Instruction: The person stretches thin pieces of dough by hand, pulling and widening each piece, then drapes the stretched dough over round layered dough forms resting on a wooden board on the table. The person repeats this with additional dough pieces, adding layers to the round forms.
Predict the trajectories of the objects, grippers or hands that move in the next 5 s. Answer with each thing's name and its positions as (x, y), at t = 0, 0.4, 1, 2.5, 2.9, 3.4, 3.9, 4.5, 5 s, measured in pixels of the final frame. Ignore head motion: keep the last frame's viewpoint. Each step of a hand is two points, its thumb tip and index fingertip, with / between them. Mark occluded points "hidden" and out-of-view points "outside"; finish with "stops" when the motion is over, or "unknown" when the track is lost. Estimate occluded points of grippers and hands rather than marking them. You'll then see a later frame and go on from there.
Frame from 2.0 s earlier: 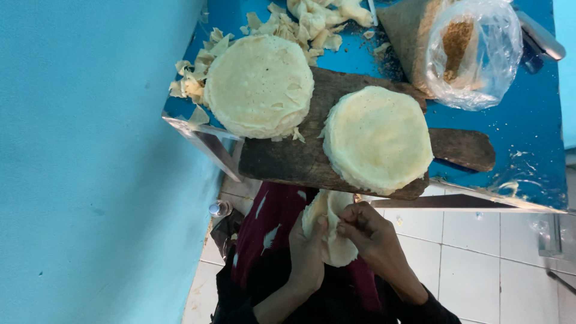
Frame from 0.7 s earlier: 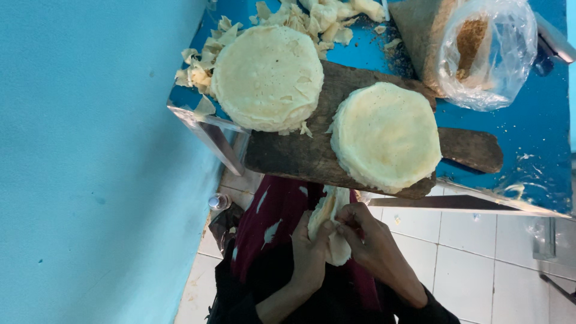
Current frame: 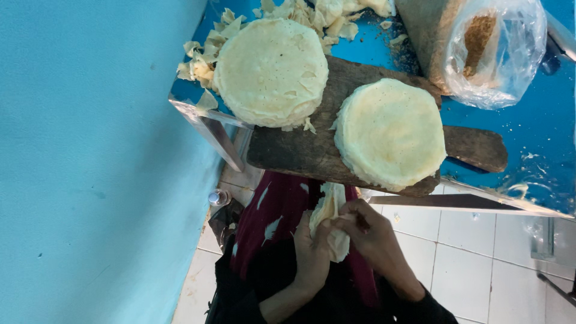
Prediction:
small stack of thin dough sheets: (329, 221) (328, 220) (322, 219) (309, 216) (317, 215) (321, 218) (324, 219) (325, 220) (329, 224)
thin round dough sheet: hidden hidden (340, 222) (470, 238) (389, 129) (394, 131) (389, 130) stops
left hand: (325, 218)/(330, 211) (334, 220)/(329, 210) (322, 220)/(317, 208) (290, 213)/(295, 202) (299, 209)/(305, 199) (305, 211)/(312, 202) (308, 211)/(317, 205) (309, 211)/(317, 205) (315, 215)/(321, 208)
right hand: (340, 224)/(344, 218) (346, 215)/(346, 210) (348, 206)/(350, 204) (471, 216)/(474, 210) (424, 108)/(430, 90) (438, 131)/(447, 110) (396, 101)/(391, 97) (400, 74)/(400, 65) (378, 173)/(383, 158)

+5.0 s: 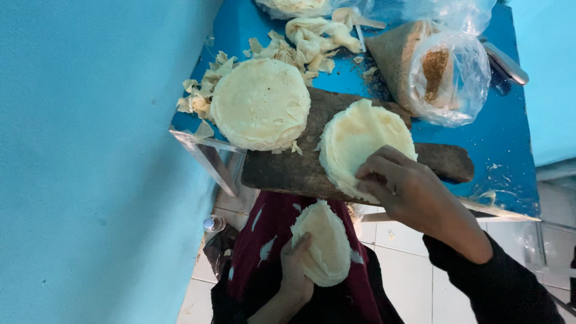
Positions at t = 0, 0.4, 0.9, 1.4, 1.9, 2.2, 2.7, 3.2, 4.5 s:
small stack of thin dough sheets: (322, 243) (322, 244) (320, 244) (323, 245) (327, 246) (330, 243) (326, 241) (336, 244) (331, 245)
left hand: (308, 235)/(314, 228) (307, 235)/(315, 228) (306, 236)/(312, 233) (309, 236)/(315, 230) (311, 234)/(319, 228) (305, 234)/(322, 229) (308, 232)/(323, 225) (342, 252)/(340, 233) (319, 233)/(329, 232)
right hand: (361, 190)/(364, 176) (367, 178)/(362, 169) (396, 159)/(384, 146) (393, 133)/(399, 119) (402, 133)/(409, 119) (340, 265)/(348, 247) (348, 246)/(347, 239) (346, 249)/(338, 238) (370, 235)/(364, 222)

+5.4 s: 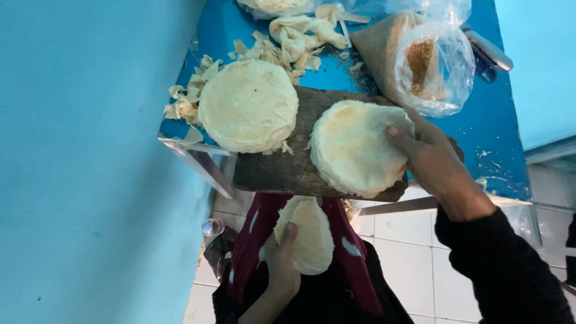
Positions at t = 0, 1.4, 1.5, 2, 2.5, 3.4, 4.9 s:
small stack of thin dough sheets: (305, 235) (315, 241) (317, 242) (317, 242) (324, 237) (318, 233) (305, 237)
left hand: (291, 224)/(298, 217) (304, 229)/(312, 226) (306, 229)/(313, 227) (306, 231)/(314, 226) (304, 229)/(320, 225) (312, 228)/(313, 219) (294, 231)/(291, 218)
right hand: (388, 123)/(377, 105) (384, 187)/(375, 172) (392, 192)/(378, 171) (386, 188)/(380, 170) (329, 255)/(335, 233) (328, 238)/(328, 219) (435, 218)/(433, 215)

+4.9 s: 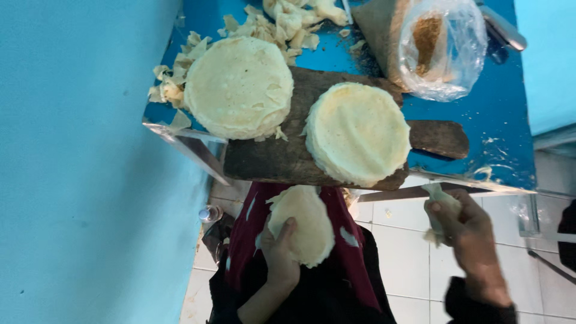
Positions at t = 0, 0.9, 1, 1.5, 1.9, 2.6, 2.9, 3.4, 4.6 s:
small stack of thin dough sheets: (301, 225) (310, 227) (310, 227) (312, 230) (313, 230) (315, 232) stops
thin round dough sheet: (441, 212) (359, 128) (358, 129) (354, 132) (352, 132) (354, 132) (356, 132) (357, 132) (363, 129)
left hand: (291, 219)/(287, 206) (301, 219)/(300, 207) (301, 219)/(301, 207) (303, 221)/(303, 209) (304, 222)/(303, 211) (307, 223)/(307, 211) (307, 223)/(306, 211) (307, 224)/(308, 212) (310, 224)/(310, 215)
right hand: (435, 206)/(433, 203) (399, 109)/(408, 91) (406, 125)/(421, 99) (410, 152)/(408, 144) (404, 144)/(409, 137) (401, 147)/(406, 145) (408, 146)/(416, 143) (376, 174)/(374, 159) (353, 174)/(352, 166)

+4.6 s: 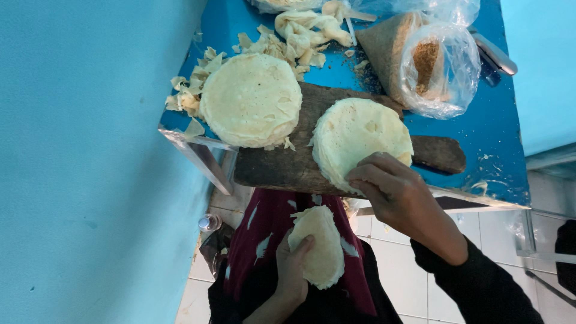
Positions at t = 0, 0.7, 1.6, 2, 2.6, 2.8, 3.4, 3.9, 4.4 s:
small stack of thin dough sheets: (317, 246) (320, 247) (324, 230) (318, 232) (312, 232) (310, 233) (287, 229) (294, 225) (300, 230)
thin round dough sheet: hidden hidden hidden hidden (336, 227) (331, 230) (437, 238) (357, 140) (359, 143)
left hand: (310, 235)/(310, 226) (314, 235)/(315, 223) (309, 235)/(325, 232) (316, 235)/(316, 219) (307, 231)/(309, 223) (304, 233)/(305, 225) (276, 227)/(275, 215) (282, 223)/(287, 213) (290, 226)/(292, 216)
right hand: (355, 186)/(354, 179) (334, 197)/(327, 152) (328, 242)/(335, 229) (332, 234)/(332, 229) (342, 214)/(338, 207) (337, 218)/(335, 207) (449, 221)/(451, 213) (400, 113)/(391, 112) (399, 141)/(406, 122)

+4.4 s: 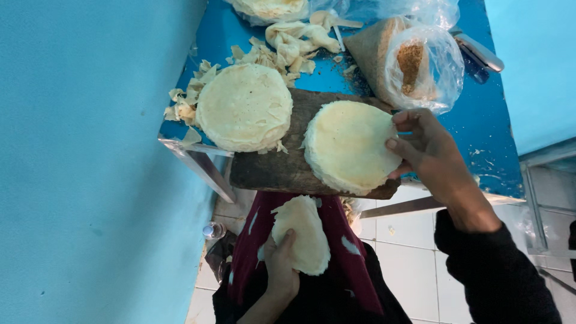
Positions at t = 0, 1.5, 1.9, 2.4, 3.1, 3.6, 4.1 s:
small stack of thin dough sheets: (301, 235) (323, 232) (320, 232) (322, 235) (315, 235) (293, 233) (290, 228)
thin round dough sheet: hidden hidden hidden hidden (335, 228) (413, 226) (354, 143)
left hand: (291, 230)/(292, 221) (314, 233)/(323, 216) (320, 236)/(323, 219) (312, 236)/(316, 216) (304, 231)/(310, 220) (274, 227)/(278, 217) (276, 224)/(279, 214)
right hand: (390, 142)/(396, 123) (333, 241)/(329, 239) (326, 248)/(327, 239) (339, 232)/(333, 230) (335, 224)/(331, 206) (411, 217)/(409, 206) (389, 125)/(381, 113)

